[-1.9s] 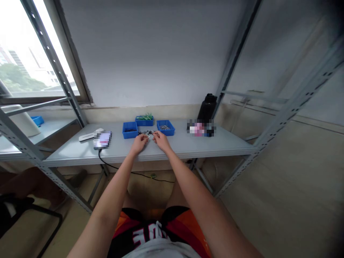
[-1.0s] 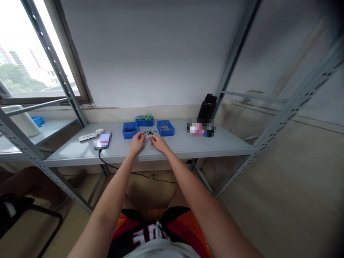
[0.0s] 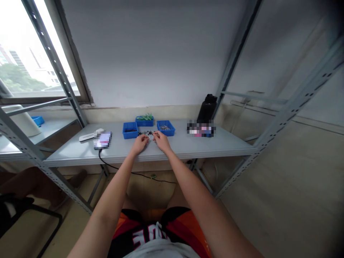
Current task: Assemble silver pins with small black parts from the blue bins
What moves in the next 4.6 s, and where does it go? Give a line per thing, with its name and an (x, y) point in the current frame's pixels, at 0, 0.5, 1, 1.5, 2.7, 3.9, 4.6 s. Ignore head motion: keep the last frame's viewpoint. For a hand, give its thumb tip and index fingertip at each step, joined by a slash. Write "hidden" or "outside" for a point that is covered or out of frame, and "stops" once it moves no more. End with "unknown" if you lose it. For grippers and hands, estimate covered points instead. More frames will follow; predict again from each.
right hand: (153, 134)/(152, 135) (152, 136)/(151, 138) (152, 138)/(150, 137) (154, 139)/(151, 139) (158, 136)/(155, 133) (152, 138)/(150, 139) (151, 127)/(147, 127)

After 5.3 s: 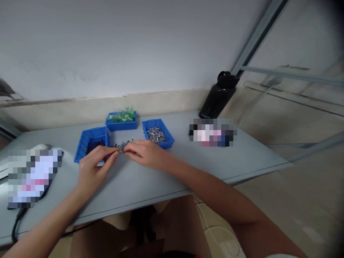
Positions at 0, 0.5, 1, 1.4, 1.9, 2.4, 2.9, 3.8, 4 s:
left hand: (118, 153)/(120, 152) (124, 155)/(122, 155) (126, 156)/(123, 155) (123, 155)/(124, 152) (123, 156)/(124, 153) (123, 156)/(122, 156) (121, 157)/(120, 157) (118, 152)/(118, 154) (116, 151)/(117, 153)
right hand: (126, 153)/(124, 155) (124, 154)/(125, 155) (127, 154)/(125, 157) (128, 150)/(126, 152) (127, 151)/(125, 153) (126, 153)/(124, 155) (125, 154)/(120, 149) (129, 150)/(128, 150) (129, 149)/(128, 149)

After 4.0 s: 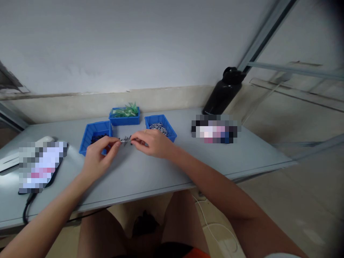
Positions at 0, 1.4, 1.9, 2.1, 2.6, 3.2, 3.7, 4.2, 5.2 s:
left hand: (119, 143)/(120, 145) (120, 146)/(125, 144) (125, 148)/(125, 149) (125, 148)/(125, 148) (120, 144)/(122, 144) (127, 153)/(131, 147) (123, 153)/(128, 152) (129, 148)/(133, 148) (126, 139)/(125, 139)
right hand: (132, 142)/(131, 142) (129, 147)/(126, 147) (129, 147)/(123, 146) (129, 146)/(124, 146) (134, 138)/(128, 137) (155, 120)/(148, 123) (146, 129)/(141, 131) (139, 142)/(136, 145) (136, 137)/(134, 137)

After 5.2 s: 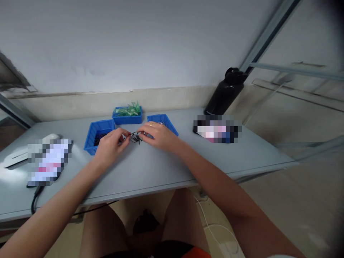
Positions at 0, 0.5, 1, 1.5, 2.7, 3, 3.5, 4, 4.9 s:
small black part: (132, 134) (134, 136) (133, 134) (135, 139) (134, 140) (135, 140) (135, 141) (134, 142) (133, 135)
left hand: (129, 137)/(128, 137) (132, 140)/(130, 142) (132, 137)/(132, 135) (134, 141)/(136, 139) (135, 141)/(134, 141) (134, 141)/(135, 141) (134, 143)/(134, 143) (134, 143)/(133, 145) (132, 138)/(132, 136)
right hand: (139, 135)/(137, 135) (138, 138)/(138, 139) (139, 135)/(138, 138) (138, 138)/(134, 139) (137, 141)/(138, 143) (138, 140)/(139, 144) (135, 144)/(134, 140) (135, 142)/(135, 143) (139, 136)/(137, 137)

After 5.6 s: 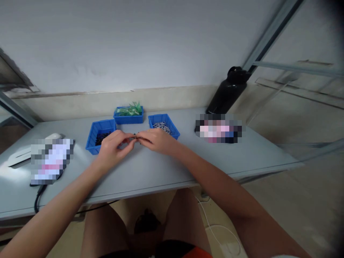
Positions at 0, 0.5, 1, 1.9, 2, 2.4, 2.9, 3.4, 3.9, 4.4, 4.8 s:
left hand: (134, 140)/(135, 139) (134, 141)/(135, 139) (109, 125)/(106, 126) (141, 150)/(143, 146) (141, 150)/(143, 147) (140, 149)/(141, 147) (135, 146)/(138, 147) (133, 142)/(134, 143) (133, 139)/(134, 139) (135, 139)/(136, 139) (136, 141)/(137, 137)

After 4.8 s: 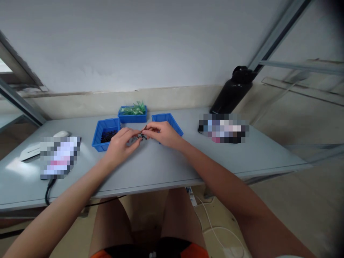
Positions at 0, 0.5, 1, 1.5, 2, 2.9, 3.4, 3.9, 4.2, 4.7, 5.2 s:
small black part: (145, 128) (140, 130) (141, 132) (141, 134) (142, 132) (142, 135) (141, 134) (138, 134) (140, 138) (102, 117) hidden
left hand: (140, 139)/(141, 135) (138, 137)/(138, 138) (139, 139)/(138, 140) (139, 137)/(139, 136) (138, 137)/(139, 136) (140, 138)/(141, 138) (138, 138)/(140, 136) (136, 136)/(138, 135) (139, 141)/(141, 140) (105, 121)/(103, 121) (127, 133)/(128, 131)

